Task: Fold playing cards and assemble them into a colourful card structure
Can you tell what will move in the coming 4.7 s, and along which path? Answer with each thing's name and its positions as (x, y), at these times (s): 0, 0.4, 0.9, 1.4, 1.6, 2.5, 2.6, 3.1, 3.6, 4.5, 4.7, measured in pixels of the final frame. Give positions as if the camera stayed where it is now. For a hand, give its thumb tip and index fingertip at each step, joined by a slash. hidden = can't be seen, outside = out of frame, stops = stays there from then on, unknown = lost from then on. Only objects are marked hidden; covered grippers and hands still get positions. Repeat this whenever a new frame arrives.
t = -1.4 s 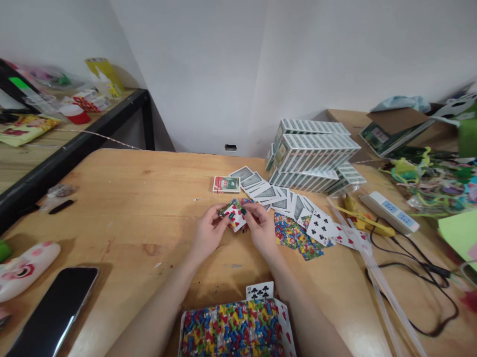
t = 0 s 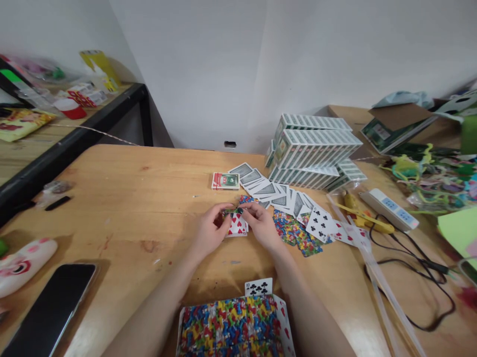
left hand: (230, 217)/(232, 206) (227, 217)/(225, 204) (222, 218)/(226, 216) (230, 216)/(234, 214) (230, 218)/(237, 214) (230, 217)/(234, 212) (230, 215)/(232, 215) (225, 212)/(227, 214) (230, 215)/(223, 199) (230, 215)/(231, 206) (228, 213)/(229, 209)

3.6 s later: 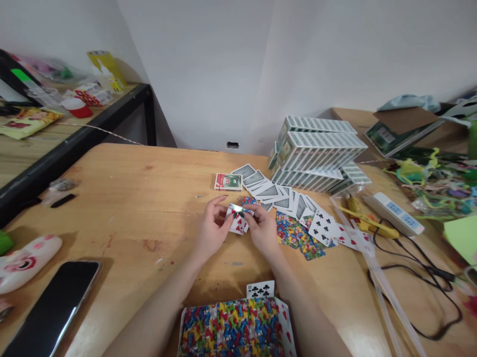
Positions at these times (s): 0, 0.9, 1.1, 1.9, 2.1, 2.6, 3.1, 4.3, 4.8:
left hand: (233, 215)/(226, 200) (233, 216)/(234, 206) (231, 214)/(232, 210) (228, 217)/(233, 216) (228, 217)/(233, 214) (234, 222)/(238, 217) (231, 224)/(237, 216) (231, 220)/(235, 212) (231, 218)/(234, 213)

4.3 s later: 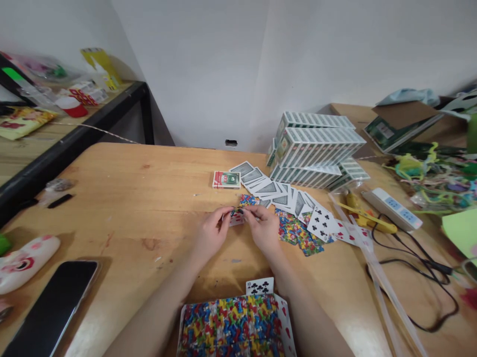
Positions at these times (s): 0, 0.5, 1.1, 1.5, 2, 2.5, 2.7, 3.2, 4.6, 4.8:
folded playing cards with colourful backs: (237, 216) (235, 217) (226, 208) (232, 212) (230, 215) (230, 218) (230, 219) (233, 216) (237, 211) (243, 205)
left hand: (229, 218)/(233, 210) (229, 216)/(232, 211) (218, 204)/(218, 200) (226, 211)/(227, 206) (223, 210)/(226, 196) (226, 212)/(230, 202) (227, 214)/(230, 206) (221, 214)/(220, 208) (236, 228)/(236, 224) (234, 224)/(228, 209)
right hand: (245, 211)/(242, 211) (247, 213)/(242, 208) (236, 215)/(234, 217) (240, 210)/(242, 219) (237, 214)/(239, 223) (236, 219)/(234, 218) (235, 219)/(235, 220) (239, 214)/(233, 216) (242, 210)/(242, 201) (248, 206)/(247, 197)

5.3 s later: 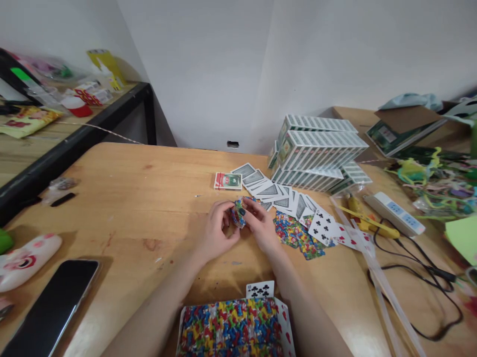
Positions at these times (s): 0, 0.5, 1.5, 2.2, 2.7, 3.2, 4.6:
right hand: (243, 214)/(243, 200) (239, 216)/(239, 204) (242, 216)/(243, 211) (242, 217)/(243, 208) (242, 217)/(241, 205) (241, 220)/(239, 210) (236, 222)/(235, 213)

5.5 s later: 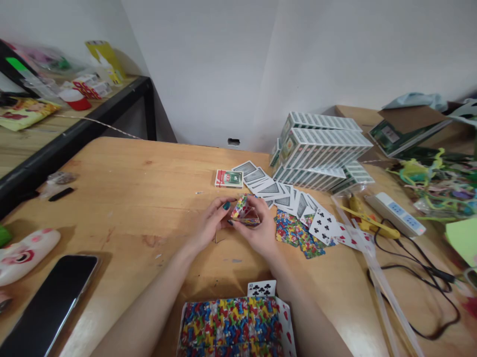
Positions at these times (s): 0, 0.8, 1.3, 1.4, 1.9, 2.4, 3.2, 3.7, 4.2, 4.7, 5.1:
left hand: (229, 208)/(235, 201) (231, 218)/(239, 214) (235, 226)/(239, 224) (236, 228)/(240, 226) (235, 224)/(241, 223) (237, 223)/(239, 206) (243, 231)/(241, 208) (240, 227)/(235, 206) (229, 217)/(229, 199) stops
right hand: (235, 222)/(244, 198) (237, 226)/(240, 201) (234, 229)/(241, 203) (233, 231)/(240, 203) (234, 229)/(239, 204) (238, 223)/(253, 193) (249, 225)/(253, 192) (246, 224)/(247, 197) (242, 215)/(238, 208) (242, 214)/(239, 220) (242, 216)/(241, 204)

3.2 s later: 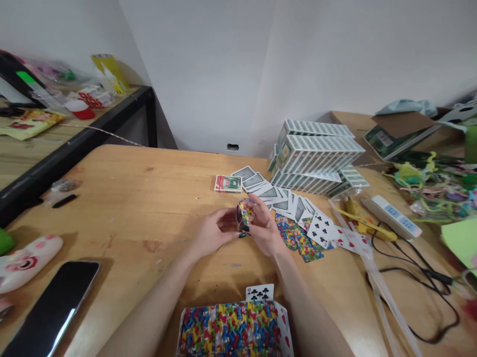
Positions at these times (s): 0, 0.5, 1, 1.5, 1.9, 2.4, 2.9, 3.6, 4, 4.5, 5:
folded playing cards with colourful backs: (244, 215) (239, 216) (234, 214) (233, 214) (234, 213) (234, 214) (230, 220) (234, 227) (235, 225) (237, 219) (224, 206)
left hand: (242, 235)/(240, 213) (239, 232)/(235, 211) (228, 221)/(228, 204) (229, 223)/(229, 206) (229, 223)/(231, 205) (228, 225)/(234, 207) (230, 215)/(229, 211) (233, 216)/(228, 229) (233, 217)/(226, 231) (235, 220)/(229, 229) (213, 204)/(212, 197)
right hand: (248, 229)/(251, 197) (245, 229)/(245, 202) (241, 220)/(237, 213) (241, 218)/(238, 224) (241, 221)/(240, 209) (240, 223)/(240, 217) (230, 234)/(234, 213) (241, 219)/(239, 222) (243, 220)/(240, 218) (247, 216)/(245, 213) (245, 285)/(238, 269)

